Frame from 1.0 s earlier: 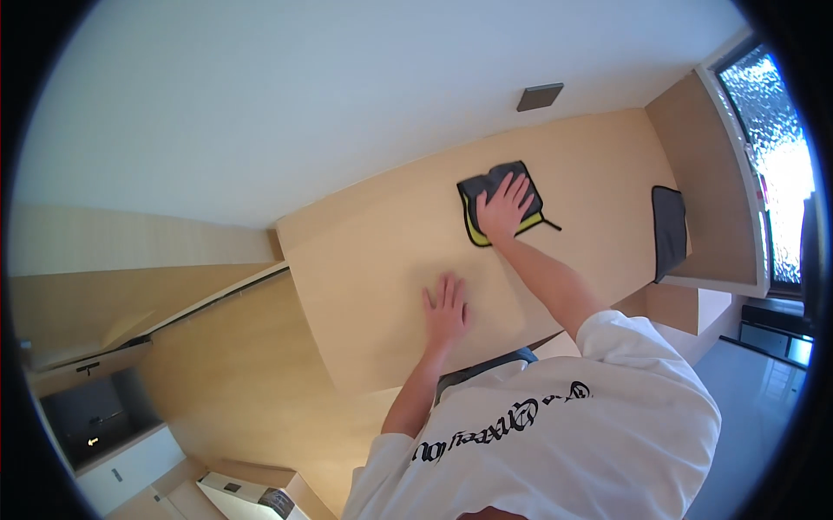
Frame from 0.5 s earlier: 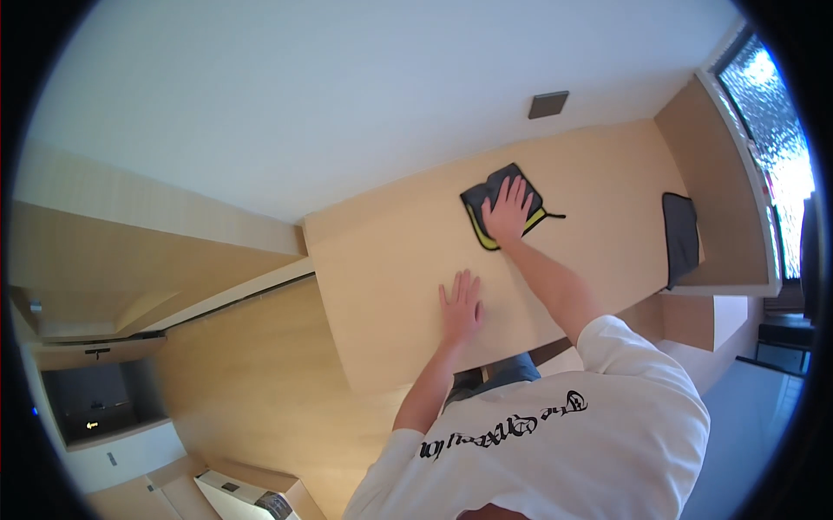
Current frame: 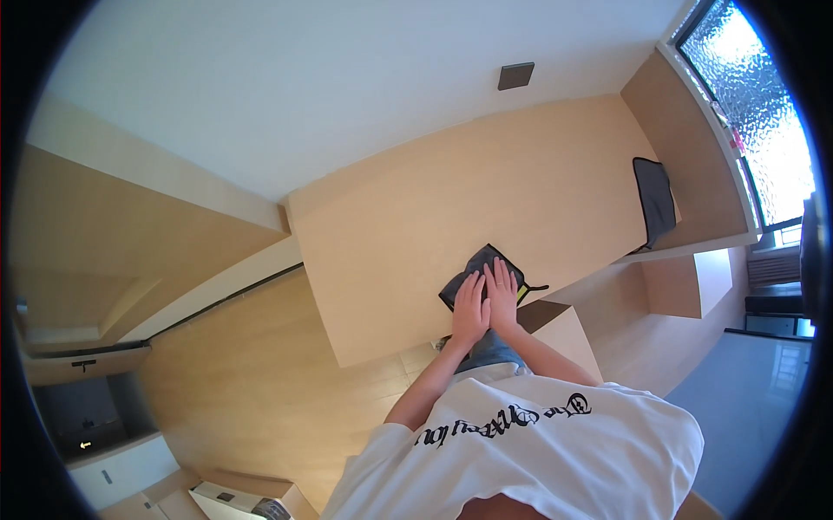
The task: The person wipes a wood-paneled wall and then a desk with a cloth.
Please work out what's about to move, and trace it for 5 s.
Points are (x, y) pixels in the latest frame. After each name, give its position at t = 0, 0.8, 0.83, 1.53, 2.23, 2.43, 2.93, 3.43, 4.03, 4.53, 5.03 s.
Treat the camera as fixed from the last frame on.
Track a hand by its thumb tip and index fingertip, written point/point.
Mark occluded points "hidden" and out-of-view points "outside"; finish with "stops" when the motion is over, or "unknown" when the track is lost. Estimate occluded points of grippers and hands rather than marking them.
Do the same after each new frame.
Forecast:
gray and yellow cleaning cloth: (484, 279) (452, 159) (451, 159) (480, 297) (425, 181) (422, 170) (457, 290) (424, 255) (405, 192) (431, 326) (390, 222)
left hand: (489, 298)/(484, 275) (469, 165)/(464, 141) (467, 163)/(463, 139) (499, 306)/(496, 276) (440, 182)/(431, 157) (437, 169)/(428, 145) (474, 294)/(461, 265) (441, 256)/(423, 227) (423, 187)/(406, 165) (453, 331)/(424, 313) (412, 209)/(382, 194)
right hand: (485, 287)/(491, 263) (545, 224)/(561, 207) (545, 223)/(561, 206) (546, 214)/(561, 199) (546, 223)/(561, 206) (546, 221)/(562, 204) (548, 210)/(563, 195) (549, 214)/(564, 198) (550, 217)/(565, 200) (553, 210)/(567, 195) (552, 220)/(567, 204)

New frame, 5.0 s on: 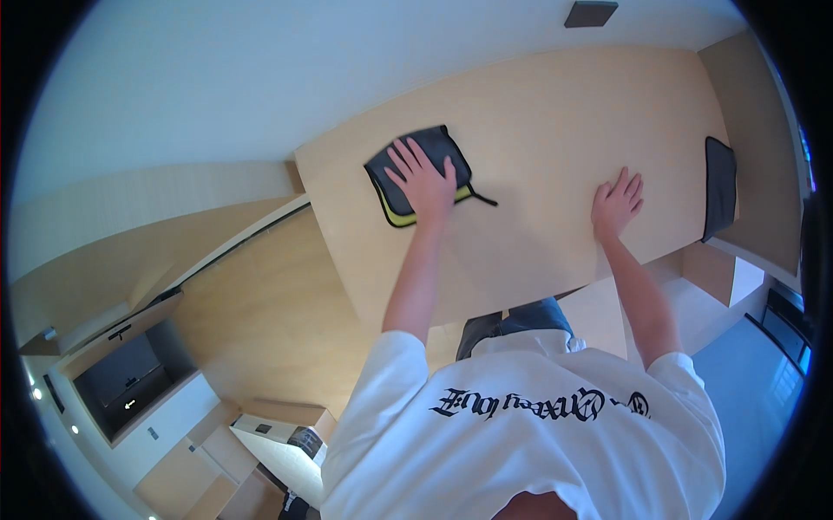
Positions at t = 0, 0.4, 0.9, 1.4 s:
gray and yellow cleaning cloth: (419, 174) (424, 171) (448, 281) (378, 144)
left hand: (446, 158)/(408, 140) (450, 157)/(421, 134) (483, 283)/(434, 275) (408, 128)/(360, 129)

